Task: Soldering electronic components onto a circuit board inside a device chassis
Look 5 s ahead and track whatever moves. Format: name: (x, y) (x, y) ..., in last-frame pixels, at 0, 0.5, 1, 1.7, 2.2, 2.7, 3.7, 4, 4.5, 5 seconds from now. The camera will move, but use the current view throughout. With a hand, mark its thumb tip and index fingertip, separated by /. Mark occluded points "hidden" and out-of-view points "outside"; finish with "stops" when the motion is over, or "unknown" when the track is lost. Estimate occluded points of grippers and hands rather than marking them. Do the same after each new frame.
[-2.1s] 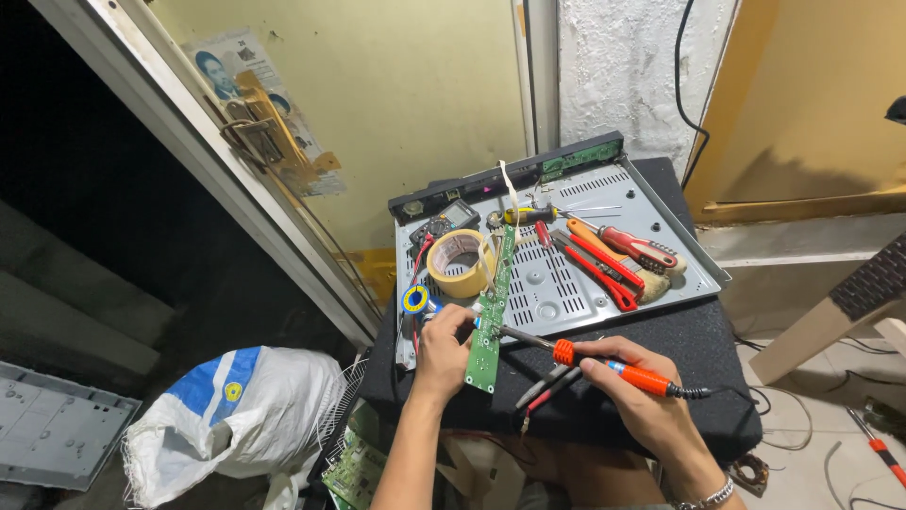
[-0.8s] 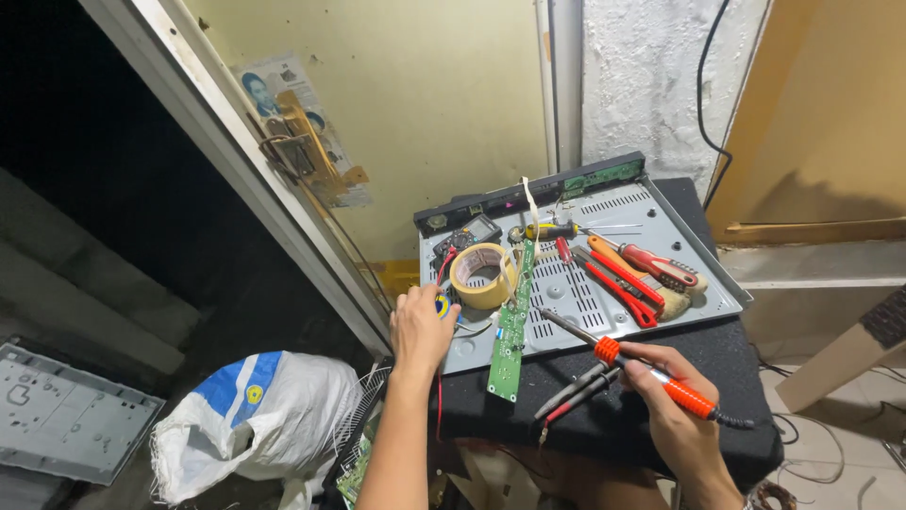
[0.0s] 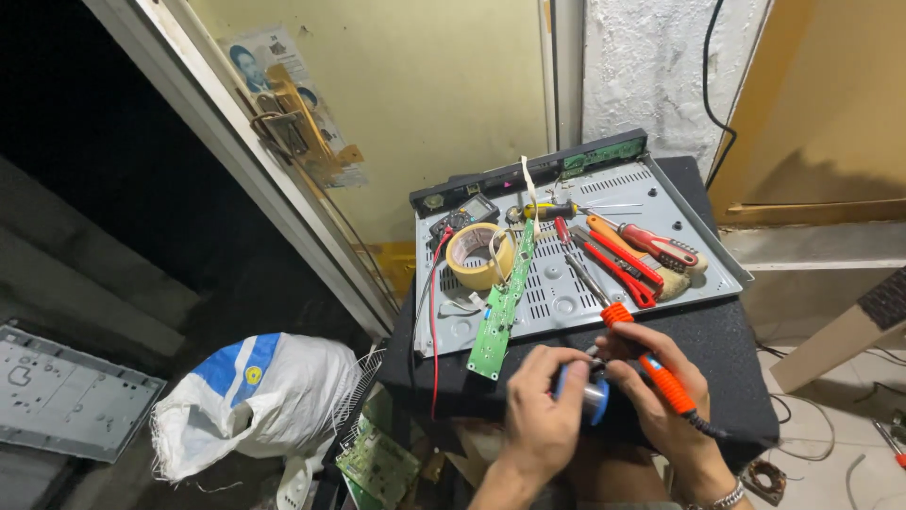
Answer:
orange soldering iron: (634, 340) (626, 354) (630, 329) (592, 339) (586, 337) stops
blue and yellow solder spool: (582, 392) (568, 390) (509, 380) (473, 343) (478, 342) stops
long narrow green circuit board: (504, 303) (504, 303) (504, 295) (502, 286) (504, 286) stops
left hand: (579, 364)/(587, 364) (564, 359)/(572, 364) (512, 349)/(504, 361) (478, 328)/(474, 338) (480, 328)/(477, 337) stops
right hand: (612, 364)/(618, 327) (611, 370)/(613, 348) (636, 338)/(614, 323) (586, 330)/(580, 329) (581, 326)/(572, 330) stops

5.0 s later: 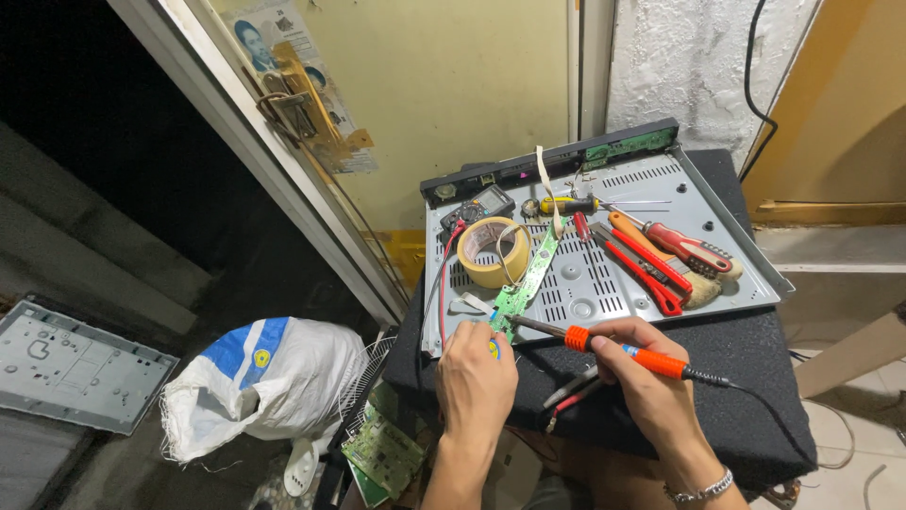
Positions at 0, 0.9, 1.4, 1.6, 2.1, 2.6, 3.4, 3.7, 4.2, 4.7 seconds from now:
orange soldering iron: (607, 348) (607, 344) (608, 346) (607, 346) (643, 340) (637, 335) (618, 342) (668, 338) (644, 348) (644, 353)
blue and yellow solder spool: (493, 348) (493, 345) (494, 345) (494, 345) (441, 335) (453, 315) stops
long narrow green circuit board: (525, 289) (524, 288) (525, 288) (525, 288) (509, 308) (509, 308) (559, 290) (567, 293) (568, 299) (540, 327)
left hand: (498, 335)/(493, 346) (498, 333)/(494, 338) (499, 334)/(494, 339) (498, 334)/(494, 339) (441, 309)/(437, 325) (440, 309)/(429, 307) (551, 339)/(564, 333) (561, 322)/(569, 315) (565, 318)/(562, 301) (528, 344)/(525, 331)
right hand: (596, 340)/(589, 337) (595, 336)/(589, 336) (598, 337)/(591, 336) (598, 337)/(591, 335) (645, 327)/(634, 327) (645, 325)/(631, 316) (580, 375)/(610, 322) (622, 362)/(670, 322) (596, 376)/(639, 333) (665, 366)/(643, 337)

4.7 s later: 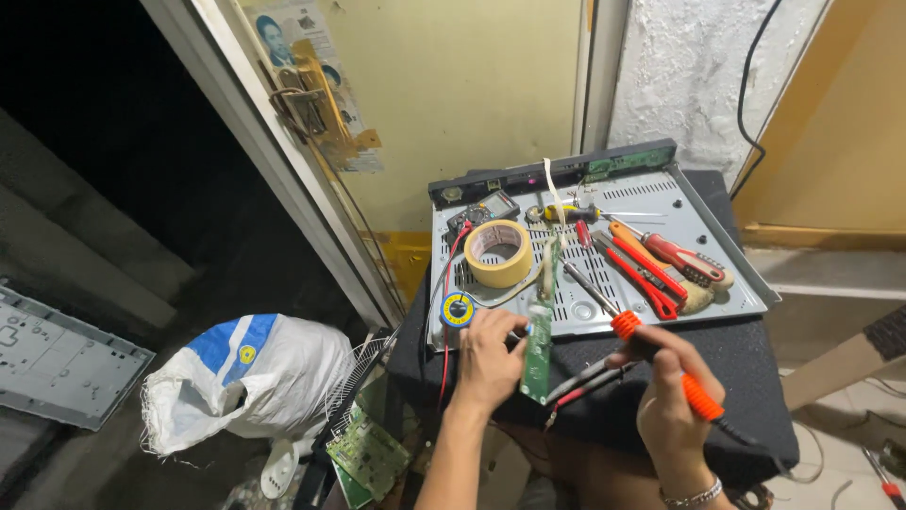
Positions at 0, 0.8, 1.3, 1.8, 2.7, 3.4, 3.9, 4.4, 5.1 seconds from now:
orange soldering iron: (646, 344) (653, 364) (654, 364) (651, 372) stops
left hand: (530, 338)/(528, 326) (517, 340)/(512, 342) (520, 337)/(509, 344) (518, 337)/(507, 343) (530, 333)/(517, 337) (519, 336)/(516, 338) (526, 337)/(521, 335) (525, 337)/(524, 336) (513, 333)/(514, 339)
right hand: (665, 355)/(644, 330) (656, 346)/(642, 362) (657, 346)/(643, 364) (653, 355)/(638, 369) stops

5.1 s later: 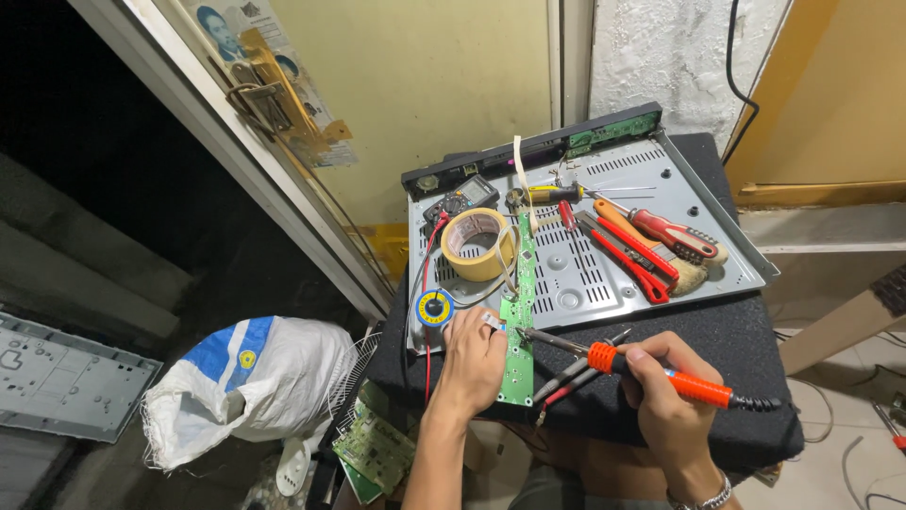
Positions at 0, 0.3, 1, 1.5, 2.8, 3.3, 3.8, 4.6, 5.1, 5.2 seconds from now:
orange soldering iron: (636, 368) (636, 369) (651, 361) (635, 343) (591, 342) (667, 364) (672, 386) stops
long narrow green circuit board: (520, 315) (518, 316) (536, 316) stops
left hand: (496, 332)/(498, 337) (484, 333)/(501, 337) (534, 346)/(522, 332) (538, 343)/(532, 331) (542, 343)/(534, 326) (529, 341)/(522, 348) (530, 338)/(519, 348) (532, 337)/(523, 346) stops
right hand: (638, 349)/(626, 369) (638, 349)/(626, 369) (660, 345)/(642, 347) (638, 350)/(631, 323) (576, 359)/(572, 323) (670, 353)/(661, 341) (681, 371)/(657, 379) (682, 376)/(657, 384) stops

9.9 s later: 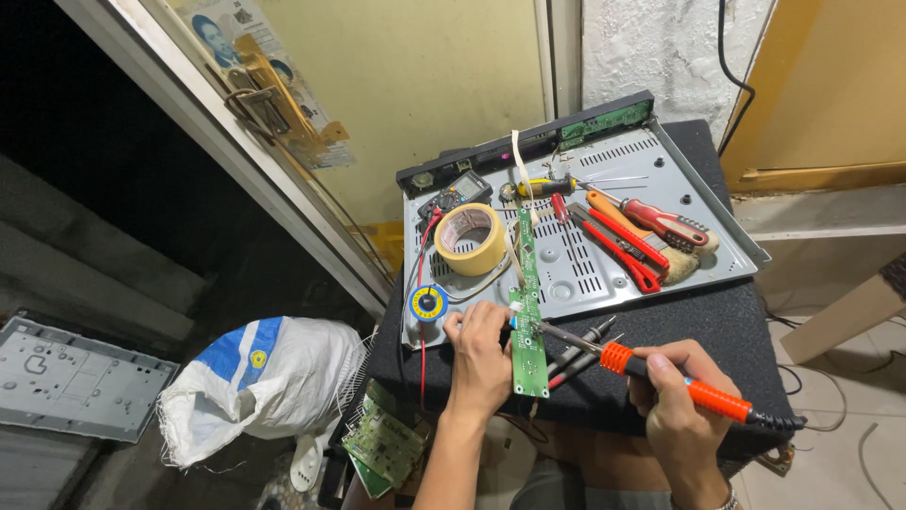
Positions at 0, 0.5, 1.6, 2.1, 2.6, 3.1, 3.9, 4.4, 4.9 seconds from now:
orange soldering iron: (648, 371) (661, 363) (672, 214) (867, 188) (641, 141) (591, 167) stops
long narrow green circuit board: (527, 307) (392, 274) stops
left hand: (518, 330)/(515, 324) (481, 322)/(478, 316) unknown
right hand: (659, 358)/(637, 369) (677, 351)/(656, 351) (685, 212)/(683, 201) outside (706, 147)/(672, 166) (637, 189)/(606, 191) (512, 353)/(507, 360) (511, 352)/(509, 368) (513, 365)/(512, 366)

